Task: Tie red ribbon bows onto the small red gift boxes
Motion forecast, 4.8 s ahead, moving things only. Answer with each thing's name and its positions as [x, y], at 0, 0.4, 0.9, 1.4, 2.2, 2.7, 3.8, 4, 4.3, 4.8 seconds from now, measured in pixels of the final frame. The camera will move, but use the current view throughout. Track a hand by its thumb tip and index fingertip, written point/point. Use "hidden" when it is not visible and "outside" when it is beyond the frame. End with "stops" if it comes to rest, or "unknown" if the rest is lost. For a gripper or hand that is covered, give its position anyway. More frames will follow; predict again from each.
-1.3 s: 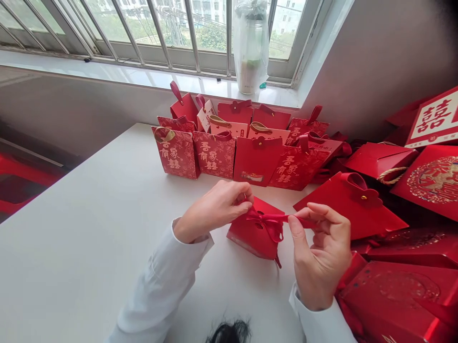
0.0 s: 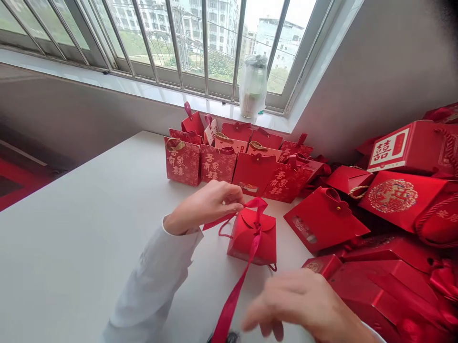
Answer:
small red gift box with cord handles: [253, 238] [253, 238] [254, 237] [253, 247] [247, 241] [245, 240] [246, 231] stops
red satin ribbon: [256, 229] [254, 230] [259, 232] [260, 242] [251, 234] [245, 232] [245, 224] stops
left hand: [244, 206]/[238, 214] [226, 212]/[219, 206] [251, 227]/[236, 225] [258, 229]/[242, 233] [235, 234]/[224, 235] [230, 232]/[218, 232] [227, 227]/[217, 230] [234, 229]/[216, 231] [233, 230]/[220, 230] [246, 234]/[238, 234]

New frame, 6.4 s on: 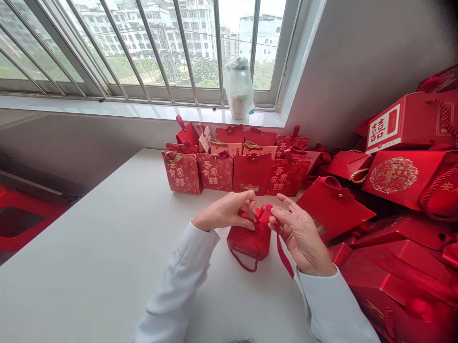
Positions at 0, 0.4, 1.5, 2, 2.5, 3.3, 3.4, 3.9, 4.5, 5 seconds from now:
small red gift box with cord handles: [249, 237] [246, 239] [252, 238] [252, 236] [257, 239] [259, 234] [259, 234] [258, 236] [245, 231] [244, 230]
red satin ribbon: [262, 217] [253, 219] [259, 215] [258, 213] [263, 215] [264, 220] [264, 221] [259, 219] [249, 212] [249, 213]
left hand: [262, 230]/[250, 213] [258, 218]/[263, 216] [262, 228]/[266, 214] [258, 218]/[264, 204] [250, 217]/[264, 207] [248, 212]/[257, 201] [247, 212]/[256, 199] [247, 215]/[255, 204] [241, 205]/[247, 198] [246, 210]/[244, 197]
right hand: [272, 207]/[279, 194] [252, 221]/[260, 200] [259, 222]/[257, 218] [263, 216]/[261, 217] [263, 207]/[264, 222] [261, 207]/[265, 222] [260, 207]/[264, 222] [260, 207]/[258, 218] [259, 205]/[256, 214] [258, 205]/[255, 214]

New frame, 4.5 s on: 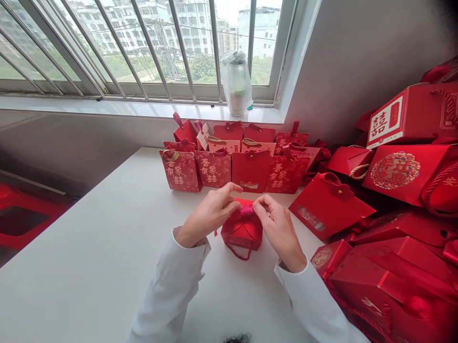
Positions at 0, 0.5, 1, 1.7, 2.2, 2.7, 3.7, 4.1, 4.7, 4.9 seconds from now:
small red gift box with cord handles: [242, 229] [241, 228] [241, 228] [239, 223] [238, 224] [240, 228] [238, 240] [238, 240] [242, 239] [247, 250]
red satin ribbon: [246, 210] [246, 211] [245, 211] [241, 210] [241, 211] [249, 213] [245, 227] [243, 225] [242, 226] [256, 229]
left hand: [238, 203]/[244, 196] [244, 208]/[242, 195] [243, 208]/[242, 195] [225, 198]/[224, 194] [236, 196]/[236, 192] [251, 209]/[247, 214] [238, 211]/[225, 217] [244, 206]/[234, 210] [228, 236]/[217, 242] [245, 230]/[243, 242]
right hand: [257, 202]/[253, 212] [255, 202]/[252, 212] [254, 204]/[251, 213] [258, 204]/[260, 215] [254, 203]/[256, 212] [254, 211]/[255, 217] [257, 218]/[261, 226] [256, 211]/[261, 221] [256, 210]/[260, 219] [256, 208]/[259, 218]

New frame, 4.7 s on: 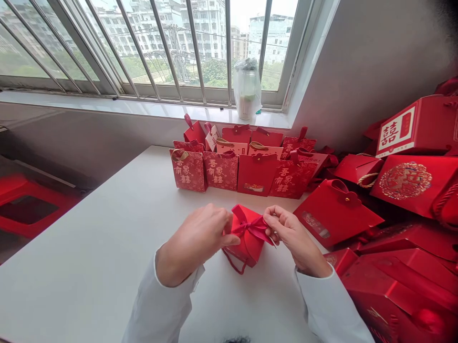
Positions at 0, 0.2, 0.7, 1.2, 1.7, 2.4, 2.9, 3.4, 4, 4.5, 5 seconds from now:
small red gift box with cord handles: [247, 239] [252, 250] [251, 217] [252, 215] [258, 222] [251, 235] stops
red satin ribbon: [248, 227] [262, 230] [258, 217] [262, 217] [260, 218] [259, 223] stops
left hand: [234, 236]/[223, 240] [251, 231]/[249, 243] [254, 250]/[254, 267] [266, 232]/[265, 243] [264, 246]/[267, 259] [253, 216]/[251, 213] [250, 225]/[251, 213] [254, 230]/[248, 224] [257, 235]/[264, 222] [256, 237]/[257, 224] [257, 239]/[254, 219]
right hand: [262, 212]/[265, 221] [262, 210]/[264, 220] [266, 208]/[268, 216] [271, 206]/[272, 216] [273, 205]/[273, 215] [267, 214]/[267, 222] [268, 213]/[273, 220] [266, 212]/[269, 223] [265, 211]/[270, 221] [266, 211]/[270, 222] [264, 215]/[271, 222]

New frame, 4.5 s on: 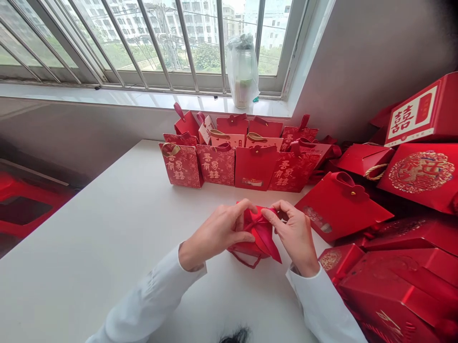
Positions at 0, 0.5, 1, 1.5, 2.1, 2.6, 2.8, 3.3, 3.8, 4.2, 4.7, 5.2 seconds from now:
small red gift box with cord handles: [250, 237] [251, 237] [248, 237] [248, 238] [245, 237] [241, 243] [240, 243] [244, 239] [244, 242] stops
left hand: [254, 237]/[255, 222] [256, 239]/[252, 218] [246, 209]/[242, 220] [244, 203]/[238, 215] [259, 219]/[254, 222] [251, 228]/[246, 232] [255, 227]/[248, 232] [252, 212]/[248, 205] [246, 211]/[238, 219] [247, 207]/[244, 213] [251, 205]/[246, 205] [252, 212]/[249, 198]
right hand: [265, 209]/[270, 219] [263, 213]/[270, 220] [262, 215]/[269, 222] [258, 222]/[263, 231] [259, 215]/[266, 224] [259, 217]/[264, 224] [259, 216]/[266, 223] [263, 214]/[272, 221] [251, 220]/[262, 215] [253, 224]/[252, 232] [259, 219]/[256, 223] [255, 226]/[249, 226]

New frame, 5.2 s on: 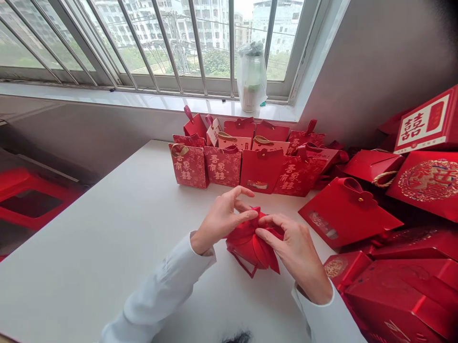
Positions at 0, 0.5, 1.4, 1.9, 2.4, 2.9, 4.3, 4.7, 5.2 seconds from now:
small red gift box with cord handles: [250, 245] [250, 245] [250, 245] [250, 247] [252, 245] [254, 243] [270, 233] stops
red satin ribbon: [255, 227] [257, 226] [257, 229] [259, 229] [262, 223] [263, 227] [271, 219] stops
left hand: [259, 214]/[255, 200] [264, 214]/[263, 203] [257, 206]/[262, 194] [261, 206]/[263, 194] [273, 225]/[271, 193] [264, 225]/[272, 188] [270, 222]/[276, 187] [272, 213]/[276, 193] [270, 209]/[266, 181]
right hand: [261, 228]/[254, 228] [261, 228]/[256, 230] [265, 226]/[262, 235] [265, 222]/[263, 226] [271, 215]/[275, 207] [272, 215]/[282, 204] [284, 202]/[298, 195] [287, 200]/[297, 194] [286, 199]/[295, 194]

